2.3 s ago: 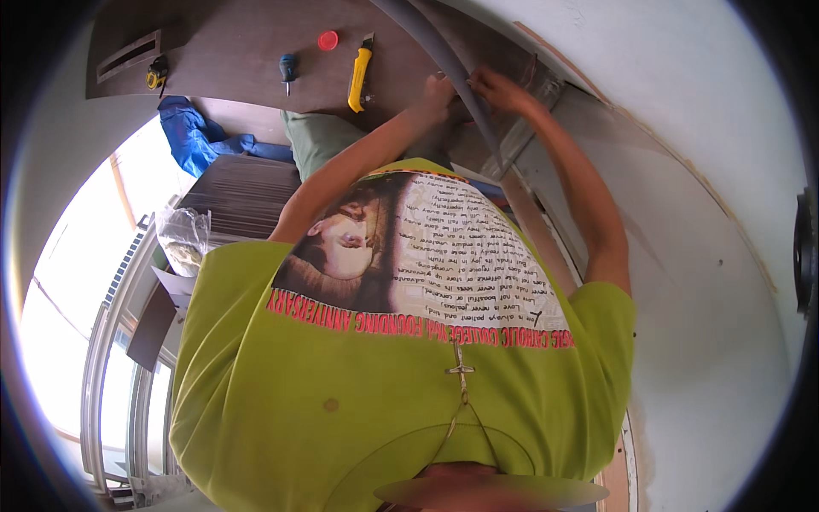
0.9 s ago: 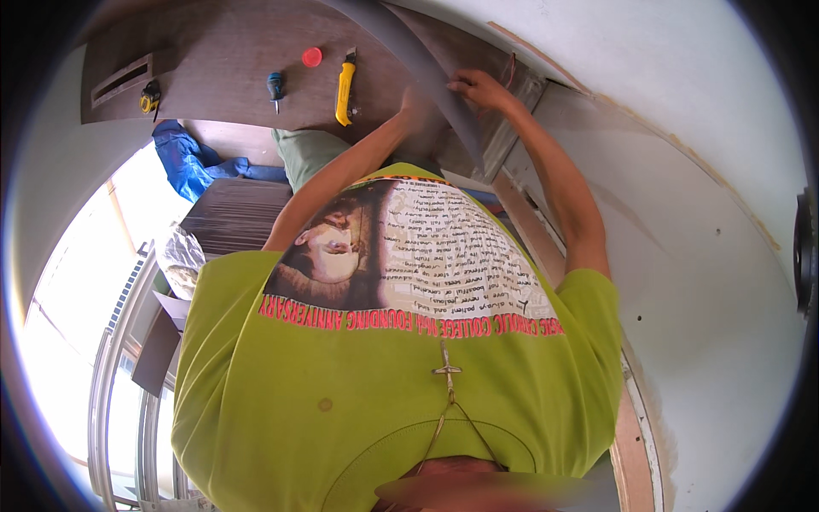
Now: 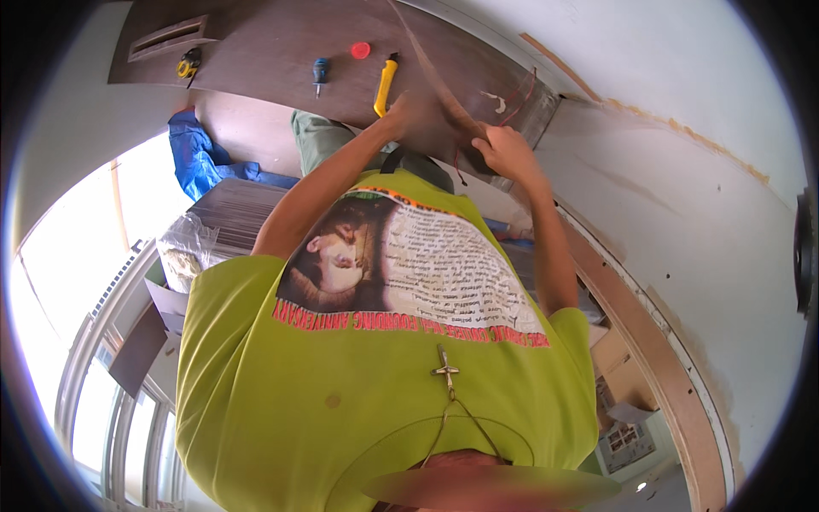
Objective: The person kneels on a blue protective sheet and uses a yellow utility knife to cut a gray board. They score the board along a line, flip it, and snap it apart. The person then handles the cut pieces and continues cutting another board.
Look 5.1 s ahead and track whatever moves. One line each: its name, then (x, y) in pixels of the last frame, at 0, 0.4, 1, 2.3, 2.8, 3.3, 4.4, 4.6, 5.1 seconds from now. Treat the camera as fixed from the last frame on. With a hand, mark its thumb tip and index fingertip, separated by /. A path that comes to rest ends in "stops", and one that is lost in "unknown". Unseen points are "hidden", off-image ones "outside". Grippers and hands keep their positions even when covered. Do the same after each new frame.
gray laminate sheet with wood-grain face: (442, 87) (476, 71) (594, 98) outside (150, 345) (193, 431) (265, 471) (281, 474) (313, 457)
left hand: (439, 107)/(432, 97) (457, 108)/(455, 102) (497, 93)/(504, 86) (333, 243)/(311, 165) (234, 343)/(215, 331) (257, 385)/(229, 369) (284, 393)/(278, 385) (291, 402)/(288, 393) (358, 497)/(367, 498)
right hand: (474, 142)/(477, 134) (537, 146)/(541, 138) (701, 219)/(700, 193) unknown

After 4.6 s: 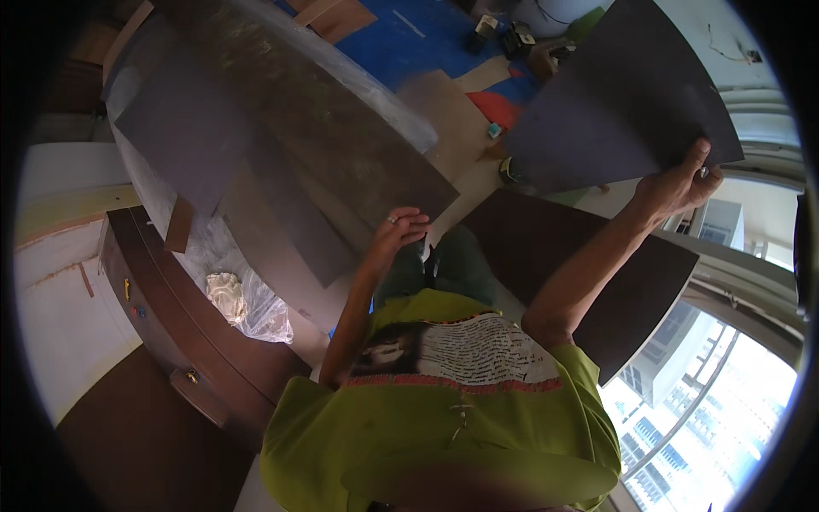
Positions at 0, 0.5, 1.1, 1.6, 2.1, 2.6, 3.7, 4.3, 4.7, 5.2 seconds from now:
gray laminate sheet with wood-grain face: (621, 109) (554, 23) outside outside outside outside outside (630, 182) (651, 252) (584, 365)
left hand: (403, 219)/(415, 213) (233, 60)/(213, 46) outside outside unknown
right hand: (704, 141)/(702, 155) (616, 5)/(619, 10) outside outside outside outside outside (551, 140)/(545, 146) (536, 207)/(532, 209) (509, 202)/(515, 202)

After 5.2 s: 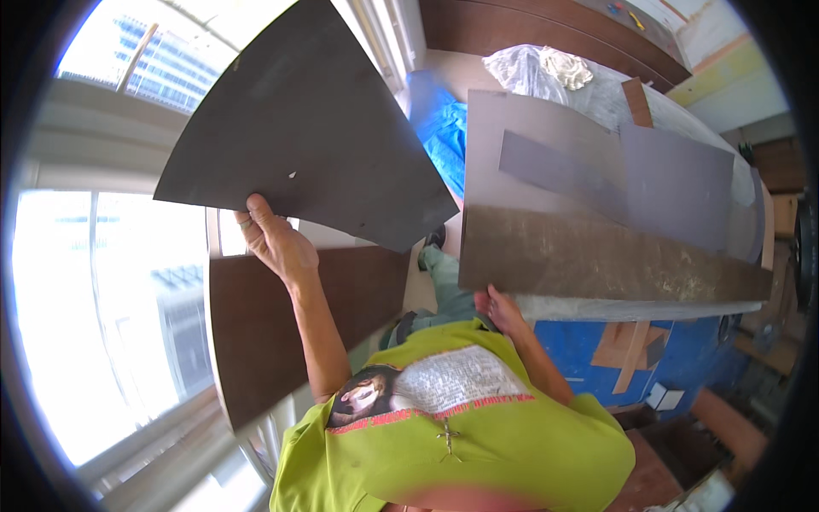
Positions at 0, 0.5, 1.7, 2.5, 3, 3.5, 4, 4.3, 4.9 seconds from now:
gray laminate sheet with wood-grain face: (307, 134) outside outside outside outside outside outside outside hidden
yellow utility knife: (636, 19) (636, 19) (636, 19) (627, 24) (623, 30) (523, 39) (442, 70) (395, 113) (333, 303)
left hand: (249, 197)/(253, 182) outside outside outside outside outside outside outside unknown
right hand: (491, 285)/(479, 291) (484, 298)/(475, 303) (548, 5)/(558, 6) (626, 23)/(636, 22) (614, 28)/(623, 33) (509, 34)/(514, 47) (437, 63)/(431, 79) (400, 102)/(389, 121) (343, 285)/(335, 309)

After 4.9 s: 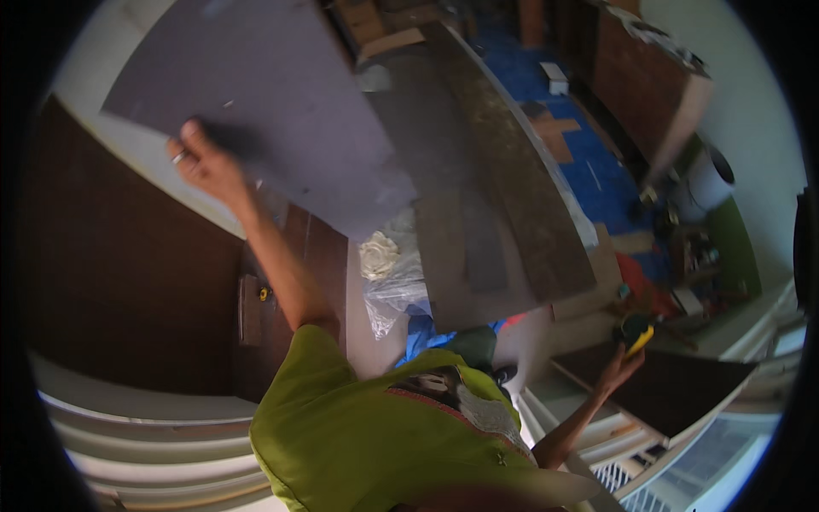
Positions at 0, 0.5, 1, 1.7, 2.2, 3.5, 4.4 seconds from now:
gray laminate sheet with wood-grain face: (269, 109) (474, 28) (435, 35) (590, 45) (623, 88) (563, 110) (542, 144)
yellow utility knife: (639, 342) (628, 317) (644, 226) (703, 215) (706, 225) (596, 63) (562, 101)
left hand: (188, 124)/(188, 124) outside (364, 24)/(364, 34) (574, 23)/(555, 17) (606, 76)/(603, 77) (548, 101)/(543, 105) (532, 130)/(529, 132)
right hand: (623, 345)/(640, 345) (622, 330)/(633, 326) (631, 259)/(638, 256) (679, 251)/(678, 259) (677, 272)/(674, 277) (596, 99)/(597, 102) (566, 124)/(569, 127)

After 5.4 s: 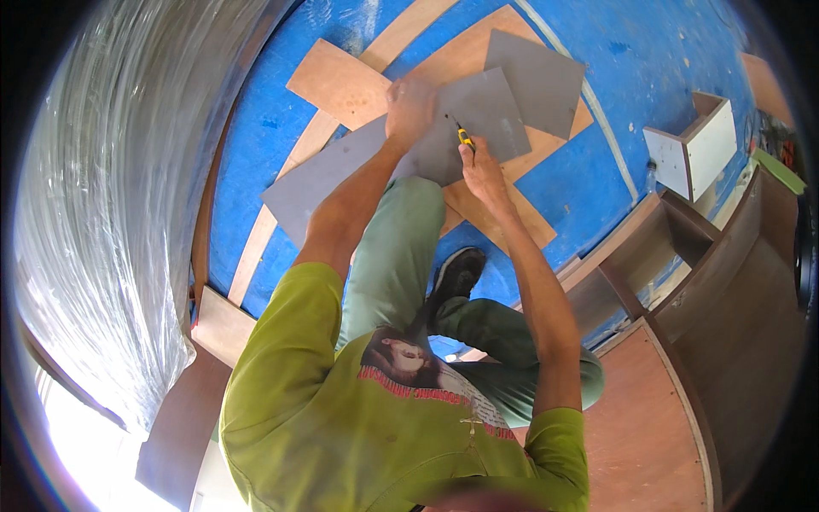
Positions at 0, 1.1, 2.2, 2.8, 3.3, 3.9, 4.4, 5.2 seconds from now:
gray laminate sheet with wood-grain face: (403, 154) (387, 155) (392, 154) (393, 155) (399, 155) (412, 150) (422, 156) (410, 171)
yellow utility knife: (465, 138) (459, 140) (452, 157) (435, 153) (454, 167) (511, 177) (524, 148) (510, 149)
left hand: (433, 96)/(426, 90) (436, 102)/(430, 95) (438, 105)/(430, 100) (434, 106)/(428, 104) (432, 105)/(424, 101) (429, 99)/(421, 97) (421, 104)/(416, 97) (421, 118)/(420, 105)
right hand: (464, 146)/(473, 141) (457, 146)/(467, 145) (457, 141)/(443, 146) (445, 136)/(432, 133) (459, 149)/(445, 153) (499, 170)/(509, 172) (506, 145)/(522, 145) (494, 151)/(509, 146)

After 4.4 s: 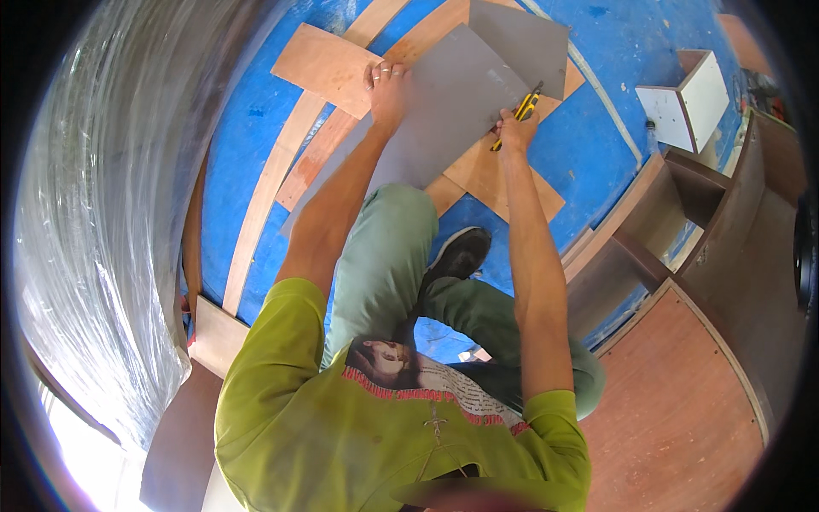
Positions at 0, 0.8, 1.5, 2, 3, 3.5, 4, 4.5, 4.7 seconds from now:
gray laminate sheet with wood-grain face: (416, 128) (404, 144) (396, 155) (397, 154) (396, 151) (413, 141) (411, 127) (432, 107) (434, 111)
yellow utility knife: (521, 111) (507, 111) (447, 112) (447, 113) (449, 119) (457, 131) (450, 122) (476, 133) (495, 148)
left hand: (410, 73)/(404, 69) (411, 88)/(409, 76) (416, 87)/(414, 77) (415, 87)/(415, 78) (414, 91)/(414, 81) (422, 73)/(423, 58) (417, 71)/(418, 58) (418, 67)/(412, 54) (425, 54)/(426, 41)
right hand: (502, 110)/(518, 109) (491, 113)/(505, 109) (446, 121)/(456, 115) (447, 121)/(457, 117) (450, 129)/(459, 122) (450, 124)/(452, 126) (451, 108)/(450, 112) (467, 126)/(476, 125) (482, 136)/(493, 136)

